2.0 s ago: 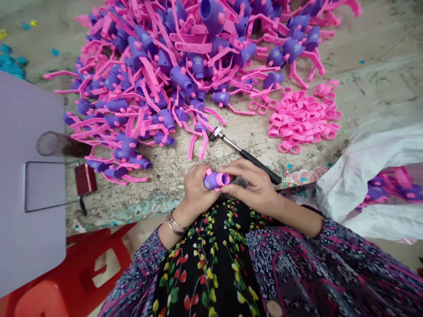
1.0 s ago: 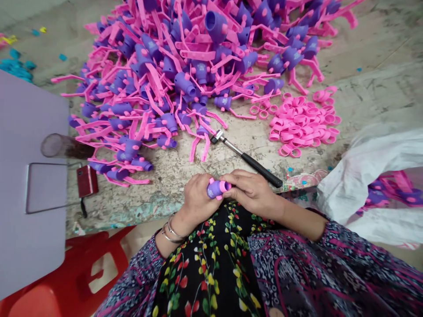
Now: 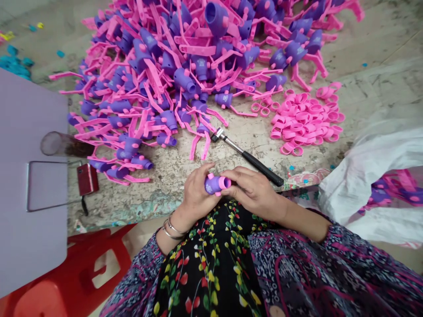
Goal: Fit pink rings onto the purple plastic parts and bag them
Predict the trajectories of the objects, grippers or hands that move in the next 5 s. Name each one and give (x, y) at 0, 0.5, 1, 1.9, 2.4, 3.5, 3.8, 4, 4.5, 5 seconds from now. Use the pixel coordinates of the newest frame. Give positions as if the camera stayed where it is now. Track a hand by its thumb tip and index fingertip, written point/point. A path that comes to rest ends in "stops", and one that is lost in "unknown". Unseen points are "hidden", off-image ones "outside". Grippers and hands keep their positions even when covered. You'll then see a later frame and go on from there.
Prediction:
purple plastic part with pink arms and ring: (215, 184) (216, 183) (219, 185) (221, 187) (218, 184) (218, 182) (221, 182) (224, 178) (225, 181) (222, 184)
left hand: (225, 188)/(215, 167) (223, 188)/(214, 177) (226, 188)/(222, 179) (225, 190)/(222, 181) (226, 186)/(221, 179) (221, 183)/(214, 170) (220, 182)/(216, 172) (221, 177)/(219, 167) (226, 180)/(225, 172) (228, 185)/(225, 184)
right hand: (223, 191)/(217, 180) (223, 188)/(218, 178) (224, 188)/(220, 178) (225, 190)/(222, 186) (232, 194)/(225, 179) (226, 191)/(226, 174) (225, 185)/(225, 172) (232, 168)/(228, 169) (231, 169)/(220, 158) (223, 186)/(211, 173)

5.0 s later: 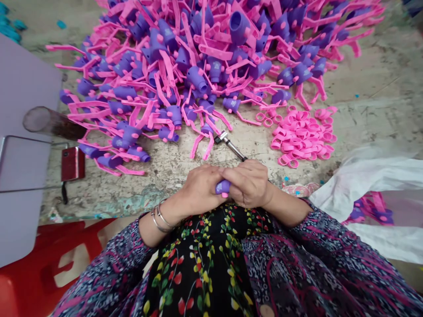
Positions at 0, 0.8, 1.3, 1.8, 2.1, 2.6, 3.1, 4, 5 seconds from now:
left hand: (227, 188)/(224, 186) (227, 193)/(232, 184) (231, 189)/(230, 181) (230, 186)/(226, 177) (225, 184)/(225, 174) (223, 182)/(225, 175) (225, 191)/(227, 184) (226, 190)/(231, 181) (229, 186)/(227, 178)
right hand: (225, 188)/(215, 174) (260, 153)/(240, 155) (256, 156)/(239, 160) (257, 159)/(244, 169) (243, 170)/(238, 173) (236, 164)/(229, 154) (235, 176)/(220, 164) (270, 150)/(249, 146) (260, 161)/(246, 169)

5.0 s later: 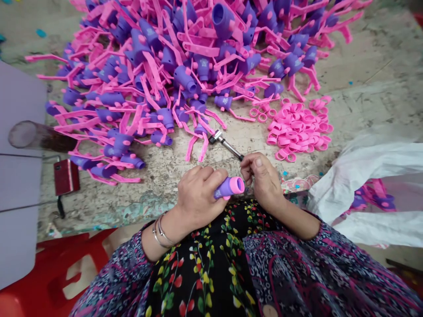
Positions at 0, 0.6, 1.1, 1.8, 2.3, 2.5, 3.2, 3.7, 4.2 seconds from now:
left hand: (227, 187)/(224, 179) (222, 181)/(222, 174) (224, 189)/(225, 180) (222, 192)/(227, 182) (227, 189)/(227, 183) (231, 189)/(227, 181) (221, 186)/(223, 178) stops
right hand: (256, 160)/(243, 168) (233, 163)/(224, 153) (231, 172)/(213, 162) (278, 147)/(244, 151) (242, 192)/(237, 174) (238, 194)/(234, 176) (236, 187)/(232, 179) (237, 179)/(233, 172) (234, 170)/(224, 158)

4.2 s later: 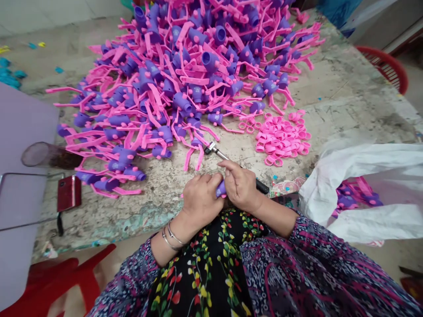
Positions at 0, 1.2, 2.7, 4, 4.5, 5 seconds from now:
right hand: (226, 174)/(217, 164) (242, 167)/(233, 180) (227, 178)/(214, 167) (249, 170)/(234, 175) (238, 187)/(230, 185) (232, 189)/(231, 201)

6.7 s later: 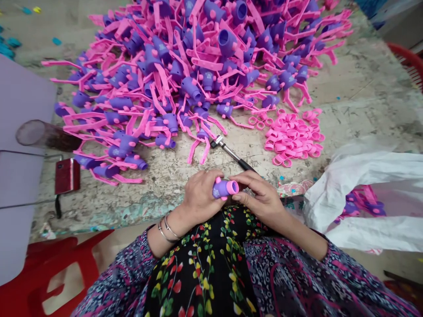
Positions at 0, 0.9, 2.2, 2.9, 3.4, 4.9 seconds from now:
purple plastic part with pink arms and ring: (224, 188) (225, 183) (223, 186) (220, 179) (220, 179) (224, 181)
left hand: (227, 192)/(221, 179) (224, 194)/(221, 168) (223, 192)/(237, 184) (228, 184)/(226, 183) (229, 181)/(224, 183) (234, 183)/(224, 174)
right hand: (233, 197)/(228, 181) (236, 189)/(233, 179) (234, 193)/(226, 181) (246, 182)/(235, 167) (248, 172)/(236, 171) (233, 157)/(227, 161)

